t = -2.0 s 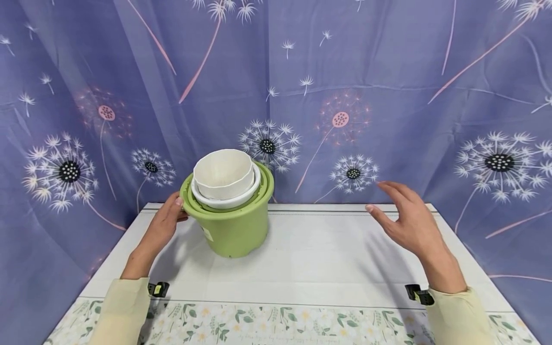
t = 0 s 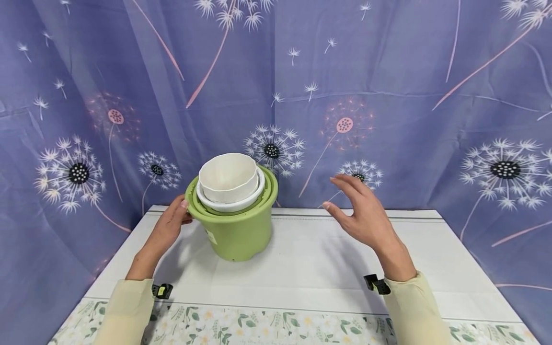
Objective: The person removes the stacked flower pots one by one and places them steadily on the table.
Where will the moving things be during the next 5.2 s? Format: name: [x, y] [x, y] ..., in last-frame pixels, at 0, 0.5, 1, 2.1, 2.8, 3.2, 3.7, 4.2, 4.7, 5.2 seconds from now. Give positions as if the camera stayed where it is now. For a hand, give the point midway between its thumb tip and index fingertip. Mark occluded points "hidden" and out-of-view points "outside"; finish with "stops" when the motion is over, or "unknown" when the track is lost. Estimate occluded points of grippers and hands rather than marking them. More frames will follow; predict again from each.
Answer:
right hand: [331, 193] [320, 191] [311, 189] [289, 186] [269, 185] [258, 186] [251, 185] [246, 187] stops

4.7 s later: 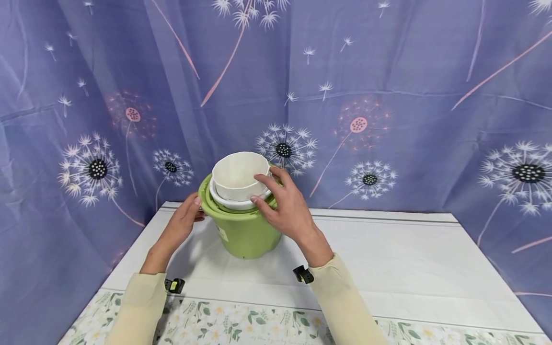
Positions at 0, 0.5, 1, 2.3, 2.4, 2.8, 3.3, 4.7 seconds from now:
small white faceted flower pot: [241, 177] [241, 178] [242, 178] [243, 173] [243, 172] [244, 168] [246, 162] [262, 153]
right hand: [257, 187] [257, 189] [256, 187] [259, 184] [259, 183] [261, 181] [262, 179] [279, 174]

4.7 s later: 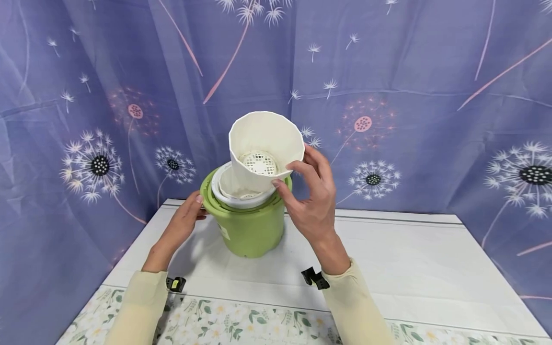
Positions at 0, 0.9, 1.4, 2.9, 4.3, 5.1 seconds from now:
small white faceted flower pot: [266, 151] [287, 150] [310, 149] [331, 167] [327, 190] [323, 199]
right hand: [282, 173] [305, 170] [325, 167] [349, 181] [347, 202] [344, 209]

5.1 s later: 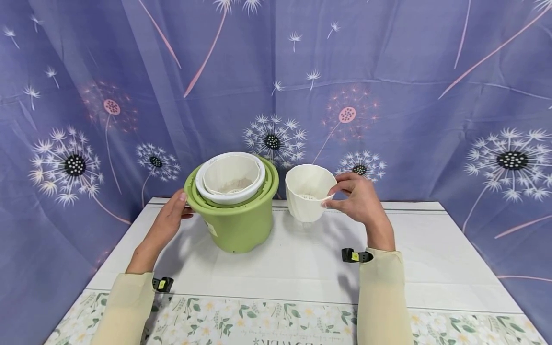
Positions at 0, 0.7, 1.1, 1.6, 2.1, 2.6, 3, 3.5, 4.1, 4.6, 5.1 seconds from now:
right hand: [330, 201] [328, 205] [328, 206] [327, 206] [326, 205] [327, 204] [326, 201] [327, 197] [326, 191] [323, 188] [319, 186]

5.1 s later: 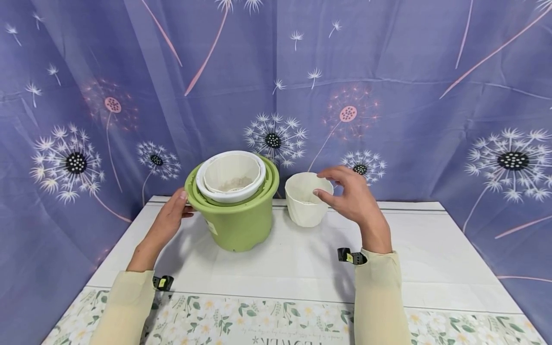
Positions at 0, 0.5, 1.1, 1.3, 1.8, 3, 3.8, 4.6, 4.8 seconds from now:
right hand: [320, 185] [316, 184] [310, 185] [309, 184] [304, 185] [291, 186] [279, 187] [265, 187] [262, 187]

